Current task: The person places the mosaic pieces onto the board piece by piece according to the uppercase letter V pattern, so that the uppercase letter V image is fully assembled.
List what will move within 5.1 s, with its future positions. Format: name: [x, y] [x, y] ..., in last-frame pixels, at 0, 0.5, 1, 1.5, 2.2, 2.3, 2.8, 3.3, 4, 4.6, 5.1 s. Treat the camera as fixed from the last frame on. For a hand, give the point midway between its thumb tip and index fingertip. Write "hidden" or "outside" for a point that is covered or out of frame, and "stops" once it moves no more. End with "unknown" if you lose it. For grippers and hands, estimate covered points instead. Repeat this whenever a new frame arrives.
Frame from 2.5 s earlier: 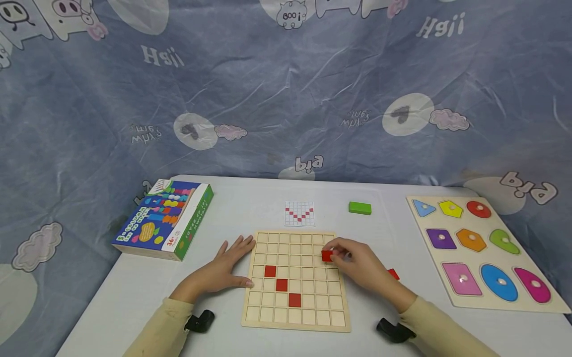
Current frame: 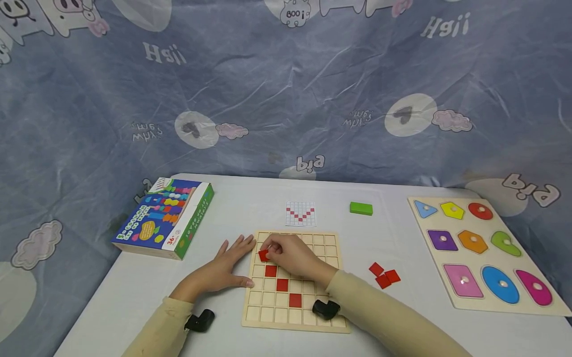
right hand: [271, 253] [268, 256] [267, 258] [266, 258] [266, 259] [266, 258] [271, 255] [282, 256] [302, 265] [321, 271] [340, 270]

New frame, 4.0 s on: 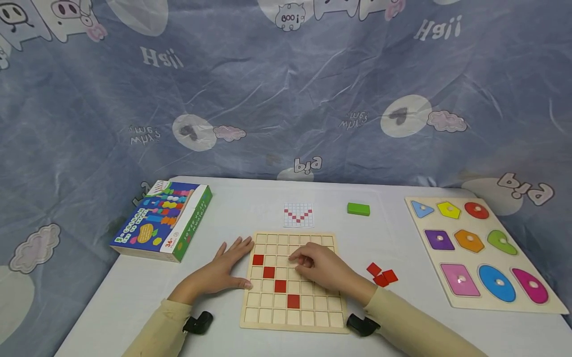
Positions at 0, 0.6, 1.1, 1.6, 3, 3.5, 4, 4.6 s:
red square mosaic tile: [374, 270] [374, 270] [374, 270] [374, 270] [358, 268] [358, 269] [356, 270] [352, 268]
right hand: [300, 265] [319, 271] [338, 271] [361, 267] [361, 270] [361, 272] [361, 271] [359, 266]

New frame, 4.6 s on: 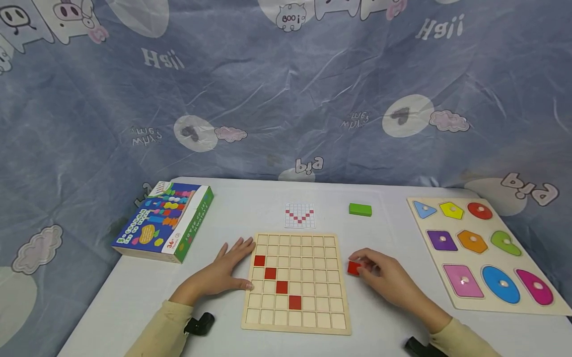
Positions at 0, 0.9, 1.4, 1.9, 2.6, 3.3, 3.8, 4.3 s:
red square mosaic tile: [354, 269] [333, 278] [320, 284] [310, 289] stops
right hand: [361, 267] [341, 277] [328, 284] [319, 288] [316, 291] [314, 292] [317, 288] [330, 285]

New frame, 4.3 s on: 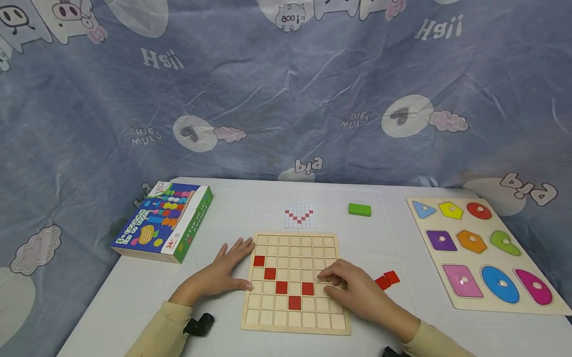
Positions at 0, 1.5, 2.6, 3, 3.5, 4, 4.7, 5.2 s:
red square mosaic tile: [382, 283] [382, 282] [365, 282] [363, 283] [362, 282] [361, 277] [347, 272] [331, 275]
right hand: [329, 285] [384, 284] [369, 282] [366, 284] [366, 283] [366, 276] [354, 273] [337, 274]

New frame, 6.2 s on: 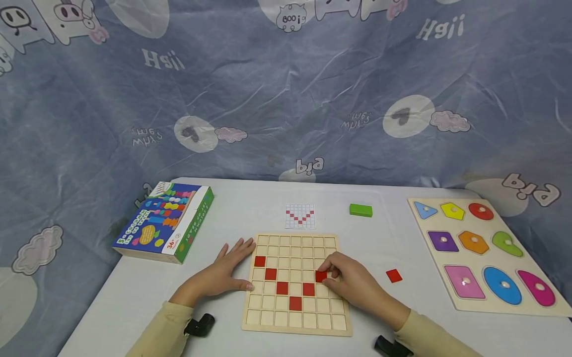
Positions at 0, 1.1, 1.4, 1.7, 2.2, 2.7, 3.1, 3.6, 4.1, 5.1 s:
red square mosaic tile: [394, 276] [394, 276] [394, 276] [394, 276] [394, 276] [394, 276] [394, 276] [393, 274] [388, 273] [365, 274]
right hand: [329, 278] [326, 278] [326, 278] [327, 277] [334, 277] [356, 275] [379, 272] [395, 276] [392, 275] [370, 276]

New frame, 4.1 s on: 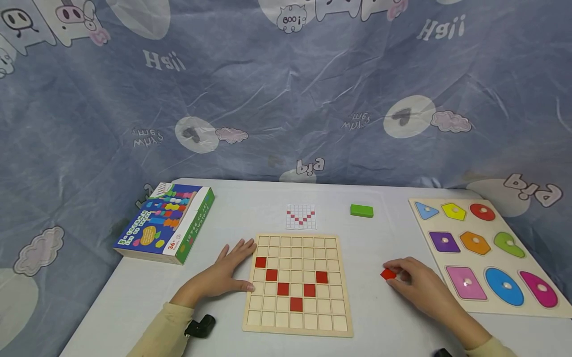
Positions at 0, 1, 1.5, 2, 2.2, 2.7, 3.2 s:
red square mosaic tile: [389, 274] [366, 275] [365, 276] [363, 273] [360, 272] [348, 268] [336, 265]
right hand: [393, 276] [371, 277] [370, 274] [369, 272] [367, 271] [355, 267] [344, 265]

